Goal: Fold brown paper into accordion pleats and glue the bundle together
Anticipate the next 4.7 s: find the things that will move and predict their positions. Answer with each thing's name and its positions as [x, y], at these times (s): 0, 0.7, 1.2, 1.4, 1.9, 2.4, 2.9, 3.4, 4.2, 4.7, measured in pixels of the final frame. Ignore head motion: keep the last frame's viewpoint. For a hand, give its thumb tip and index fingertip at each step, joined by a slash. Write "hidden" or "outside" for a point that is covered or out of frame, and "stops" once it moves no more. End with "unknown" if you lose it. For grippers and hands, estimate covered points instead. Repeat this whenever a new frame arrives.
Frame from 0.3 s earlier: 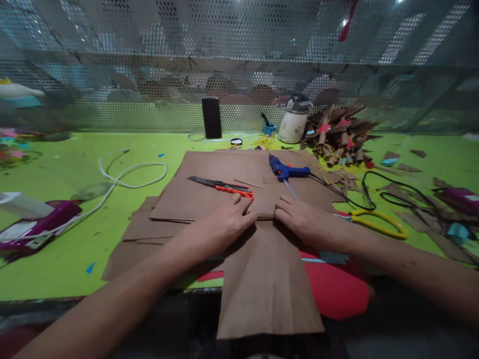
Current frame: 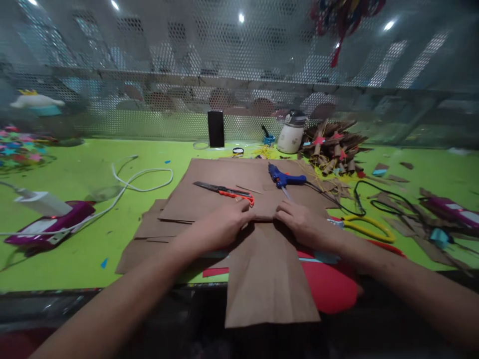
pleated brown paper sheet: [267, 267] [275, 270] [268, 272] [269, 270] [272, 264] [280, 262] [264, 241] [273, 278] [244, 265] [250, 256]
left hand: [248, 222]/[252, 225] [262, 215]/[257, 226] [258, 217]/[253, 229] [257, 217]/[254, 228] [258, 219]/[253, 225] [258, 216]/[250, 225] [246, 200]/[238, 211] [252, 226]/[245, 234] [253, 208]/[253, 212] [247, 208]/[240, 212]
right hand: [284, 222]/[278, 226] [279, 215]/[270, 215] [271, 213]/[264, 209] [260, 213]/[270, 221] [268, 211]/[270, 217] [277, 203]/[278, 207] [280, 191]/[275, 200] [282, 234]/[260, 218] [260, 217]/[255, 219] [263, 209]/[269, 217]

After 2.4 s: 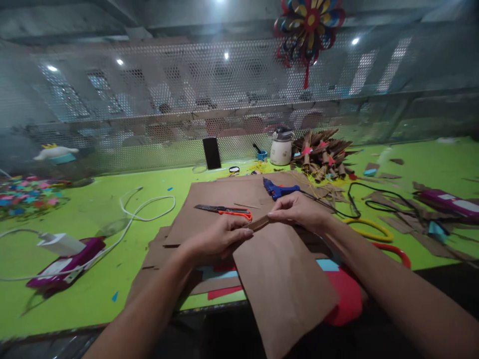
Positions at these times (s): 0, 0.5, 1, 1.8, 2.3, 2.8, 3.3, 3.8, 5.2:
pleated brown paper sheet: [281, 275] [264, 256] [272, 291] [247, 282] [254, 273] [259, 273] [263, 265] [259, 258] [262, 272]
left hand: [254, 232]/[250, 242] [242, 218]/[237, 229] [249, 242]/[245, 251] [249, 226]/[250, 229] [245, 225]/[240, 230] [252, 232]/[249, 232] [242, 233]/[240, 237] [234, 237]/[238, 241] [255, 224]/[254, 233]
right hand: [271, 217]/[274, 221] [272, 206]/[270, 214] [274, 247]/[255, 234] [256, 233]/[254, 235] [261, 225]/[268, 231] [260, 232]/[258, 233] [268, 230]/[268, 232] [276, 237]/[269, 240] [264, 217]/[264, 225]

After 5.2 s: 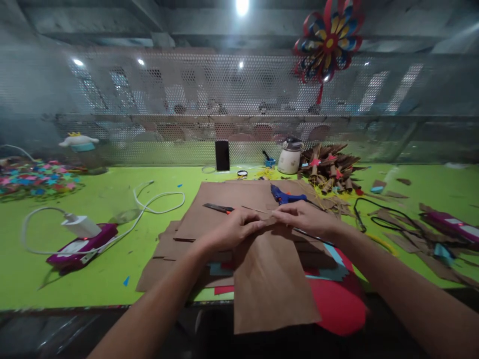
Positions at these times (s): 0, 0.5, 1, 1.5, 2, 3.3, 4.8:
pleated brown paper sheet: [269, 271] [269, 266] [273, 266] [279, 260] [277, 254] [261, 277] [274, 264]
left hand: [265, 225]/[263, 234] [266, 225]/[266, 229] [264, 225]/[267, 229] [261, 226]/[259, 234] [256, 222]/[251, 231] [239, 194]/[248, 196] [257, 230]/[255, 234]
right hand: [275, 219]/[273, 227] [274, 219]/[274, 228] [273, 223]/[270, 227] [279, 220]/[277, 225] [285, 211]/[287, 219] [270, 238]/[276, 242] [275, 233]/[273, 238]

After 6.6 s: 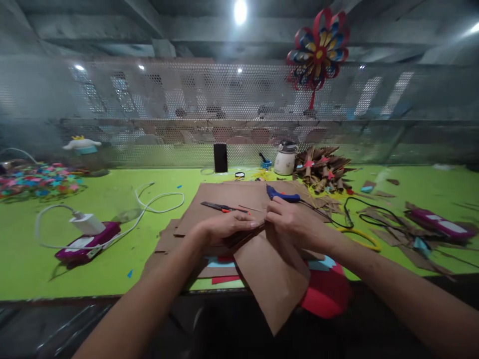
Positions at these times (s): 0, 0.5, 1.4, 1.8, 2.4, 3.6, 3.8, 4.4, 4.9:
pleated brown paper sheet: [271, 267] [263, 264] [268, 255] [271, 252] [271, 246] [266, 249] [272, 256] [276, 237] [260, 258]
left hand: [260, 227]/[259, 234] [259, 227]/[259, 233] [258, 226]/[256, 230] [258, 228]/[254, 234] [256, 221]/[258, 227] [251, 220]/[244, 232] [251, 221]/[244, 232] [264, 235]/[258, 247] [256, 216]/[256, 221]
right hand: [273, 221]/[271, 228] [273, 218]/[261, 210] [266, 218]/[265, 220] [266, 215]/[269, 218] [274, 207]/[275, 213] [276, 214]/[274, 219] [280, 205]/[270, 206] [275, 224]/[266, 223] [264, 228]/[265, 234]

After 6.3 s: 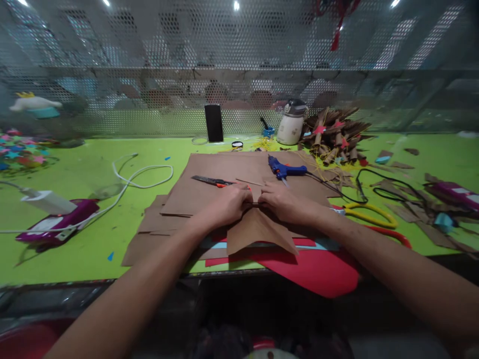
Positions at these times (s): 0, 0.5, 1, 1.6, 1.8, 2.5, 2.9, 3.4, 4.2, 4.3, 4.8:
pleated brown paper sheet: [259, 227] [260, 227] [260, 228] [263, 231] [259, 231] [254, 242] [259, 243] [260, 238] [262, 239] [263, 237] [262, 228]
left hand: [250, 204]/[250, 208] [242, 206]/[245, 209] [237, 208]/[244, 210] [233, 210]/[247, 209] [245, 191]/[246, 203] [258, 207]/[248, 217] [259, 204]/[257, 211] [258, 203]/[253, 210] [255, 211]/[250, 214] [253, 211]/[250, 215] [248, 204]/[241, 212]
right hand: [265, 204]/[261, 207] [271, 206]/[265, 210] [277, 209]/[272, 211] [277, 205]/[274, 209] [278, 201]/[275, 206] [277, 208]/[270, 206] [262, 199]/[265, 211] [263, 197]/[268, 206] [263, 208]/[262, 212] [265, 205]/[268, 212] [276, 195]/[280, 202]

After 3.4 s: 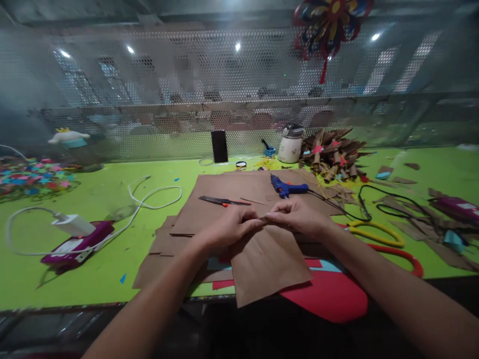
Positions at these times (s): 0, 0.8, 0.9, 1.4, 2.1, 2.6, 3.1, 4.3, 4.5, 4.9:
pleated brown paper sheet: [267, 258] [269, 259] [270, 257] [269, 247] [283, 272] [259, 254] [265, 253] [265, 244] [266, 243] [266, 248]
left hand: [263, 223]/[259, 230] [261, 231]/[257, 234] [260, 230]/[257, 235] [255, 224]/[248, 231] [263, 231]/[263, 234] [231, 184]/[237, 184] [259, 224]/[259, 225] [249, 224]/[250, 230] stops
right hand: [268, 217]/[274, 225] [269, 228]/[268, 232] [270, 225]/[274, 231] [280, 215]/[285, 221] [278, 231]/[262, 223] [270, 226]/[265, 232] [264, 225]/[268, 227] [287, 227]/[280, 231] [286, 228]/[280, 233] [288, 232]/[281, 235]

